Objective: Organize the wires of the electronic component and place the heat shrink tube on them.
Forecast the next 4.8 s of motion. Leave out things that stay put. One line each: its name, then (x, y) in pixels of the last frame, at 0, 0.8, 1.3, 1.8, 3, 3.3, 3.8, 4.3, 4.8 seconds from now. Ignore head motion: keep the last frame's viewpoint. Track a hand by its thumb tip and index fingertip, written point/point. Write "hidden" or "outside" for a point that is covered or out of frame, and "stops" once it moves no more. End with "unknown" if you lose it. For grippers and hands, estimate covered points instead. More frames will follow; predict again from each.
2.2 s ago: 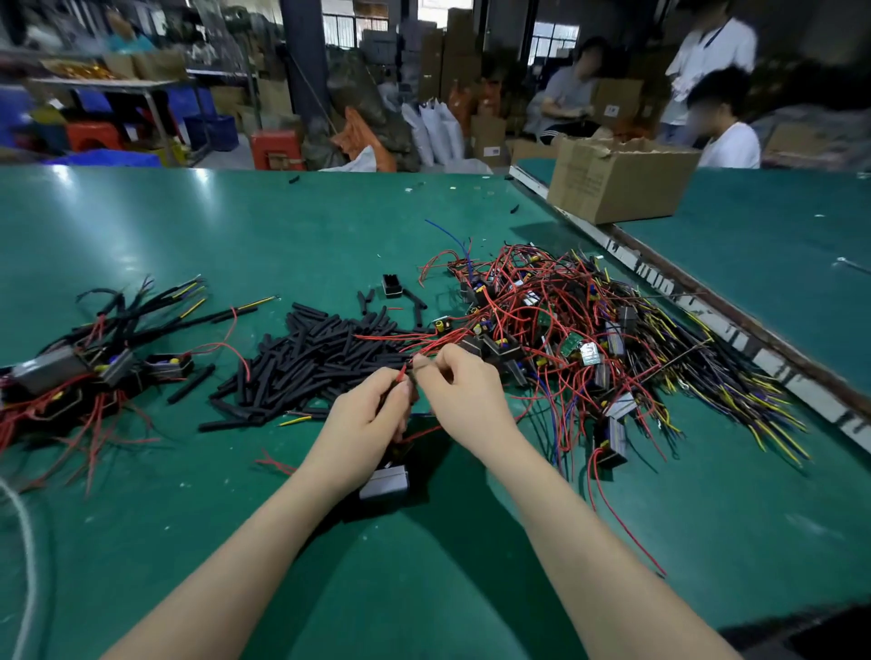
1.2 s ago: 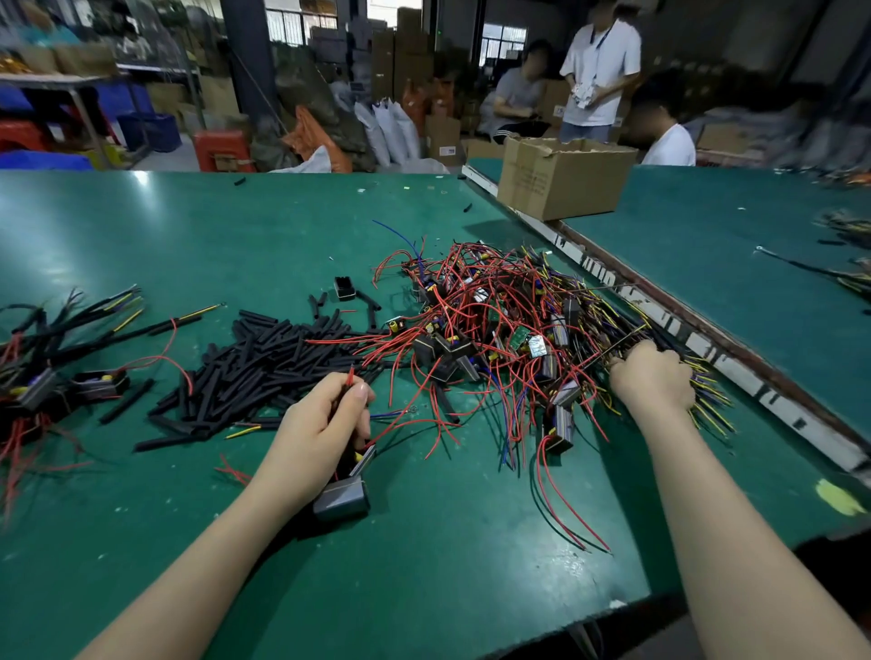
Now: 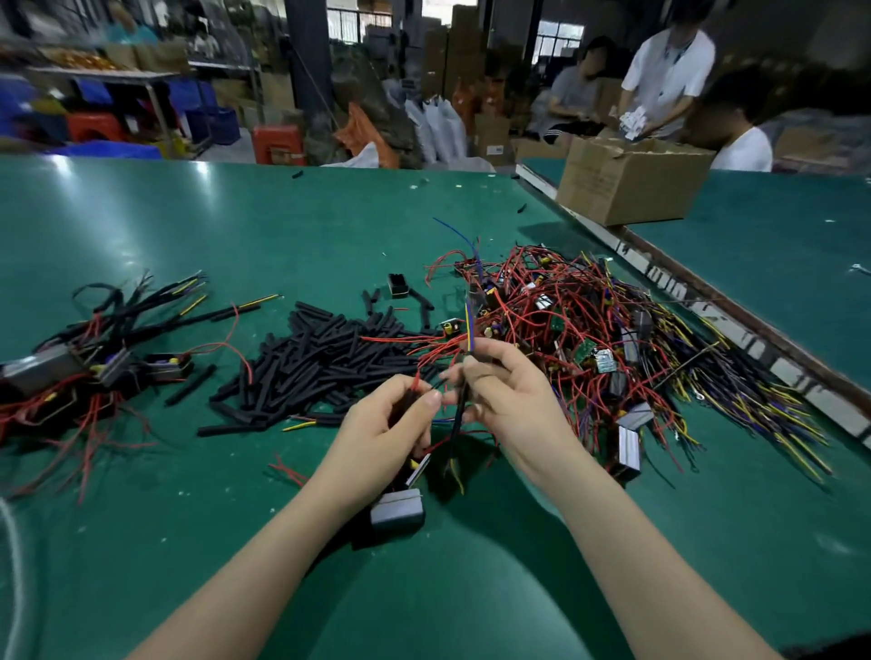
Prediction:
grey electronic modules with red and black wires: (397, 495) (394, 508) (394, 506) (393, 501) (390, 502) (390, 502) (388, 501) (384, 506) (373, 513)
black-sleeved cable with yellow and purple wires: (465, 374) (503, 350) (499, 336) (509, 347) (499, 365) (502, 365) (489, 347) (496, 348) (484, 370)
left hand: (435, 393)/(436, 409) (448, 414)/(448, 427) (440, 404)/(442, 419) (440, 393)/(441, 407) (432, 377)/(442, 388) (439, 384)/(444, 391) (425, 377)/(430, 390) (431, 386)/(435, 401) (434, 398)/(436, 410)
right hand: (462, 357)/(459, 344) (468, 363)/(463, 360) (462, 374)/(451, 368) (452, 386)/(467, 371) (458, 378)/(462, 370) (455, 376)/(463, 372) (451, 390)/(509, 306) (441, 389)/(438, 393) (448, 398)/(441, 408)

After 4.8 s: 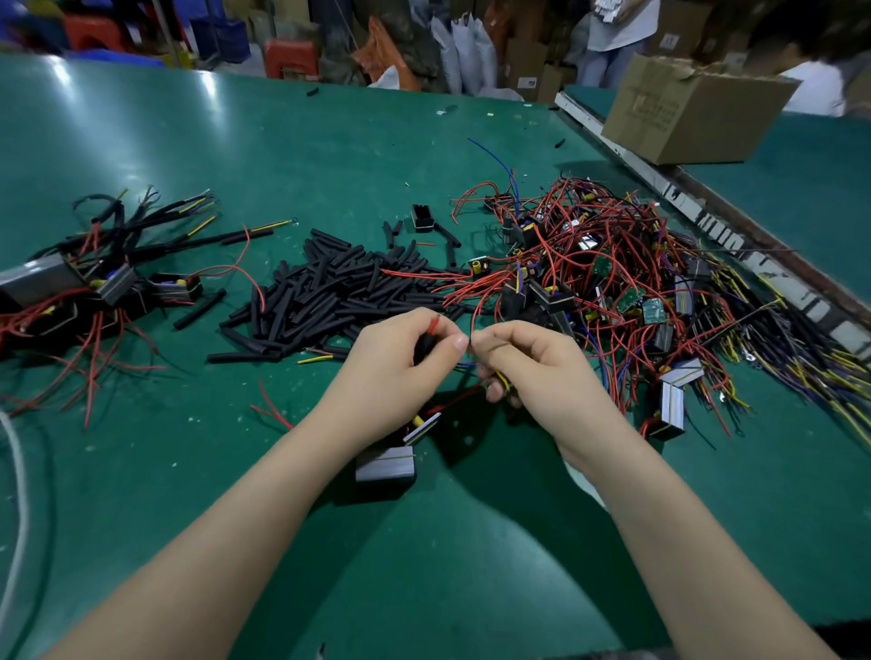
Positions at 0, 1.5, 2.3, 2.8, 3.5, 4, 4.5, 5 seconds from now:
grey electronic modules with red and black wires: (389, 453) (387, 455) (388, 471) (385, 456) (368, 466) (378, 453) (394, 436) (394, 439)
black-sleeved cable with yellow and purple wires: (519, 310) (540, 279) (510, 270) (512, 272) (474, 290) (605, 249) (564, 278) (557, 304)
left hand: (461, 337)/(462, 351) (463, 336)/(463, 350) (475, 347)/(456, 369) (462, 343)/(457, 350) (457, 354)/(447, 365) (462, 343)/(465, 349) (475, 333)/(482, 325) (468, 336)/(471, 333)
right hand: (475, 339)/(468, 349) (487, 324)/(477, 320) (480, 330)/(471, 330) (488, 328)/(478, 329) (465, 344)/(462, 347) (545, 281)/(542, 248) (509, 308)/(509, 275) (494, 316)/(494, 312)

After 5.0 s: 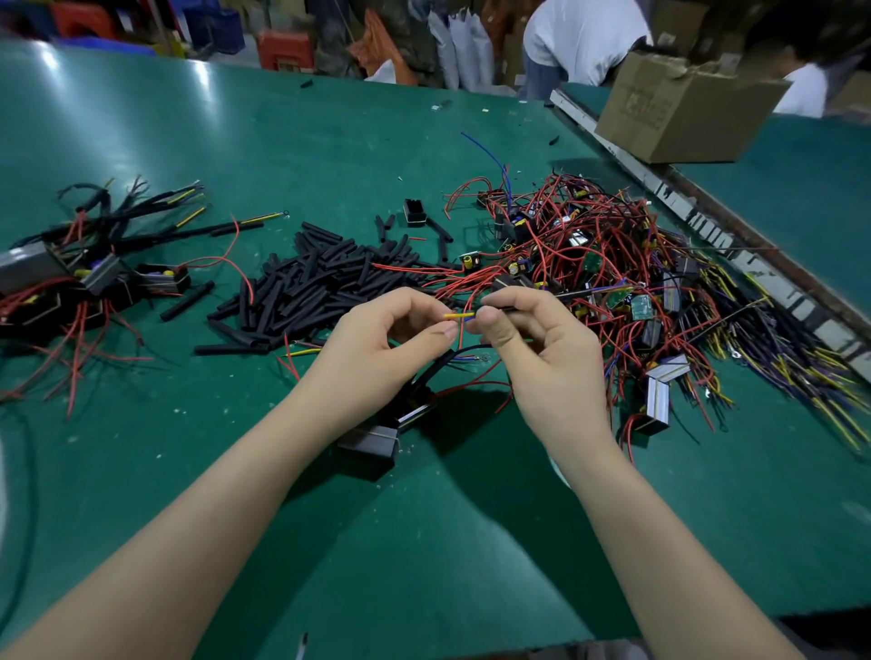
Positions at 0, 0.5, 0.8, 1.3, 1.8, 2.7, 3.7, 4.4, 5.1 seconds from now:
grey electronic modules with red and black wires: (381, 431) (380, 431) (378, 430) (373, 433) (377, 434) (380, 435) (367, 445) (366, 433) (372, 432)
black-sleeved cable with yellow and purple wires: (544, 298) (563, 318) (552, 310) (532, 299) (530, 321) (528, 322) (567, 292) (542, 305) (567, 298)
left hand: (456, 330)/(459, 326) (454, 324)/(458, 332) (446, 319)/(453, 331) (446, 318)/(451, 330) (455, 324)/(463, 332) (461, 318)/(463, 320) (460, 338)/(471, 348) (466, 332)/(472, 348) (464, 326)/(469, 331)
right hand: (482, 309)/(482, 305) (480, 304)/(483, 315) (478, 306)/(478, 312) (465, 318)/(468, 316) (482, 300)/(476, 314) (488, 301)/(473, 320) (467, 325)/(462, 323) (476, 315)/(462, 313) (494, 298)/(495, 290)

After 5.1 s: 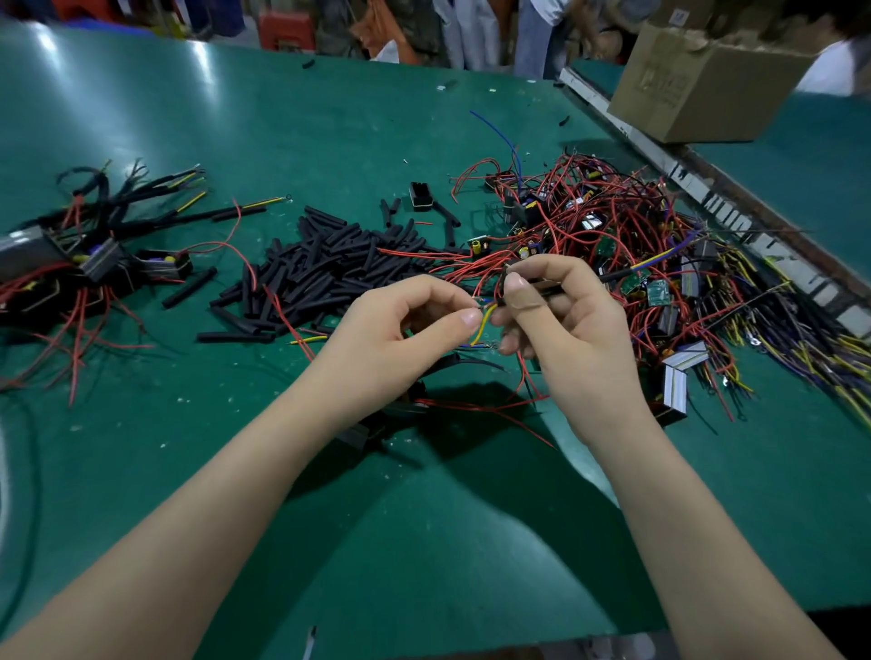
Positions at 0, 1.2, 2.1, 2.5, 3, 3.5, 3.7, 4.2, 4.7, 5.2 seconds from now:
grey electronic modules with red and black wires: (381, 422) (389, 433) (397, 445) (394, 438) (390, 421) (386, 427) (386, 428) (381, 436) (402, 461) (361, 431)
black-sleeved cable with yellow and purple wires: (585, 282) (598, 271) (516, 259) (572, 201) (533, 247) (552, 234) (543, 196) (541, 191) (515, 217) (439, 187)
left hand: (476, 312)/(481, 317) (473, 314)/(486, 319) (478, 312)/(488, 328) (481, 319)/(471, 337) (449, 288)/(454, 300) (457, 303)/(466, 307) (451, 297)/(460, 305) (460, 298)/(446, 315) (489, 346)/(482, 356) (449, 310)/(440, 316)
right hand: (507, 282)/(509, 274) (497, 286)/(515, 265) (491, 284)/(492, 284) (483, 285)/(488, 265) (461, 312)/(449, 256) (473, 302)/(477, 273) (490, 295)/(467, 271) (465, 284)/(466, 281) (453, 244)/(451, 240) (442, 287)/(449, 233)

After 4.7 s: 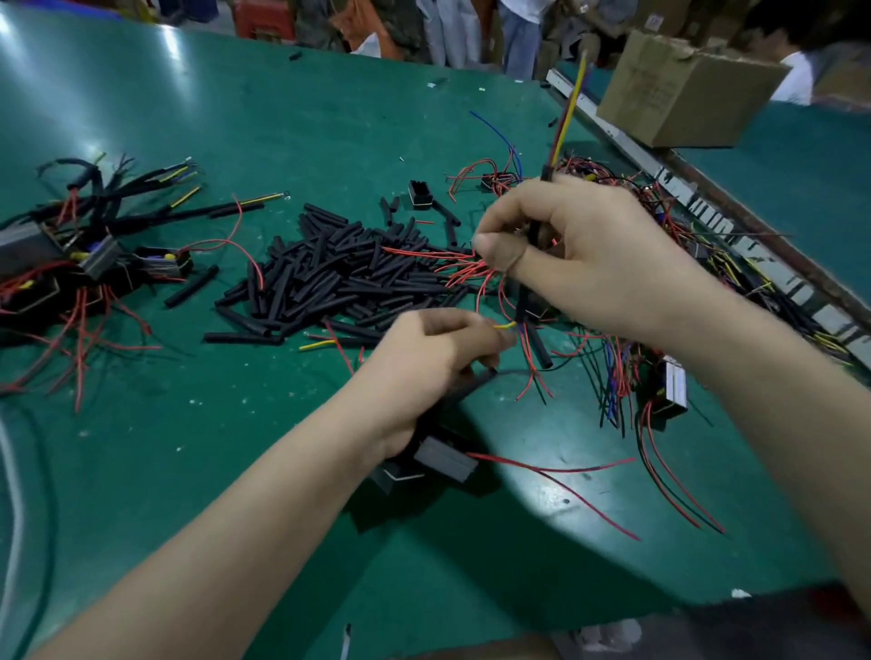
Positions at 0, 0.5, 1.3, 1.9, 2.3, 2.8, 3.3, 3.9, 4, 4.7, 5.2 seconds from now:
grey electronic modules with red and black wires: (425, 456) (390, 427) (406, 405) (438, 383) (428, 388) (420, 405) (418, 411) (425, 417) (426, 407) (433, 393) (429, 396)
black-sleeved cable with yellow and purple wires: (538, 218) (468, 187) (554, 202) (529, 213) (542, 210) (548, 236) (549, 243) (544, 238) (543, 241) (524, 255) (528, 265)
left hand: (506, 342)/(501, 352) (474, 307)/(466, 313) (454, 272)/(462, 287) (451, 285)/(454, 290) (461, 276)/(473, 282) (469, 294)/(481, 300) (479, 290)/(490, 293) (531, 393)/(509, 372) (525, 359)/(511, 362) (459, 280)/(477, 297) (462, 285)/(468, 296)
right hand: (477, 243)/(473, 239) (467, 285)/(478, 232) (464, 240)/(507, 228) (469, 278)/(492, 246) (474, 266)/(505, 249) (493, 275)/(520, 272) (512, 256)/(523, 269) (512, 254)/(519, 272) (512, 253)/(514, 268) (508, 257)/(513, 274) (483, 265)/(492, 274)

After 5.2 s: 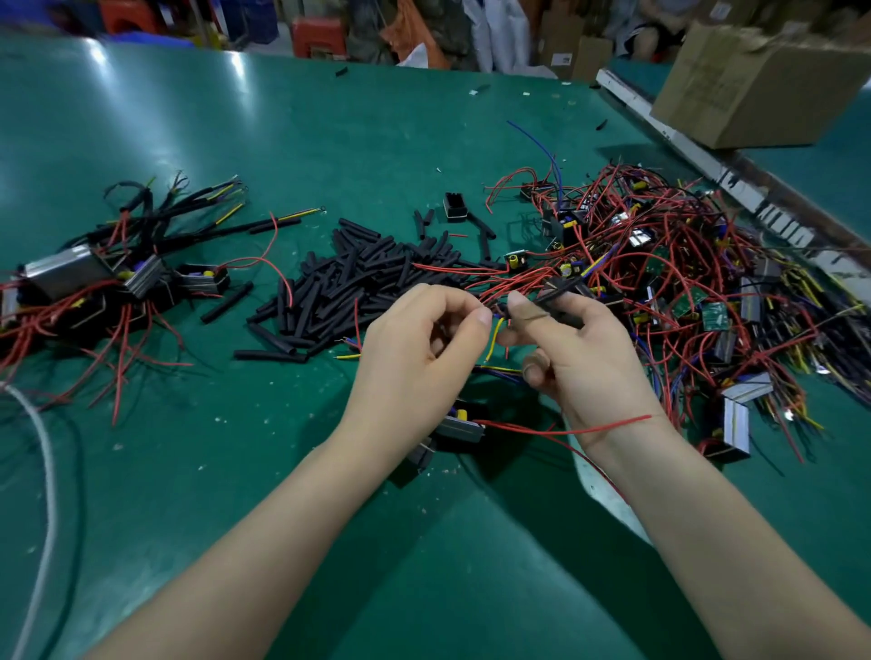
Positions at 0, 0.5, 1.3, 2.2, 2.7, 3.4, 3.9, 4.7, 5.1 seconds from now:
grey electronic modules with red and black wires: (446, 430) (432, 436) (415, 444) (417, 447) (415, 457) (402, 455) (400, 453) (419, 439) (415, 437)
black-sleeved cable with yellow and purple wires: (561, 288) (552, 286) (523, 332) (531, 347) (521, 360) (529, 355) (528, 353) (538, 346) (537, 336)
left hand: (486, 311)/(491, 325) (465, 304)/(468, 327) (462, 319)/(460, 328) (465, 326)/(476, 323) (462, 310)/(466, 327) (477, 299)/(475, 339) (473, 300)/(477, 335) (475, 314)/(485, 312) (475, 317)/(487, 316)
right hand: (510, 289)/(523, 297) (505, 292)/(536, 322) (474, 332)/(471, 332) (482, 323)/(476, 327) (474, 329)/(475, 323) (478, 327)/(470, 308) (481, 326)/(476, 325) (491, 313)/(491, 295) (493, 318)/(495, 299)

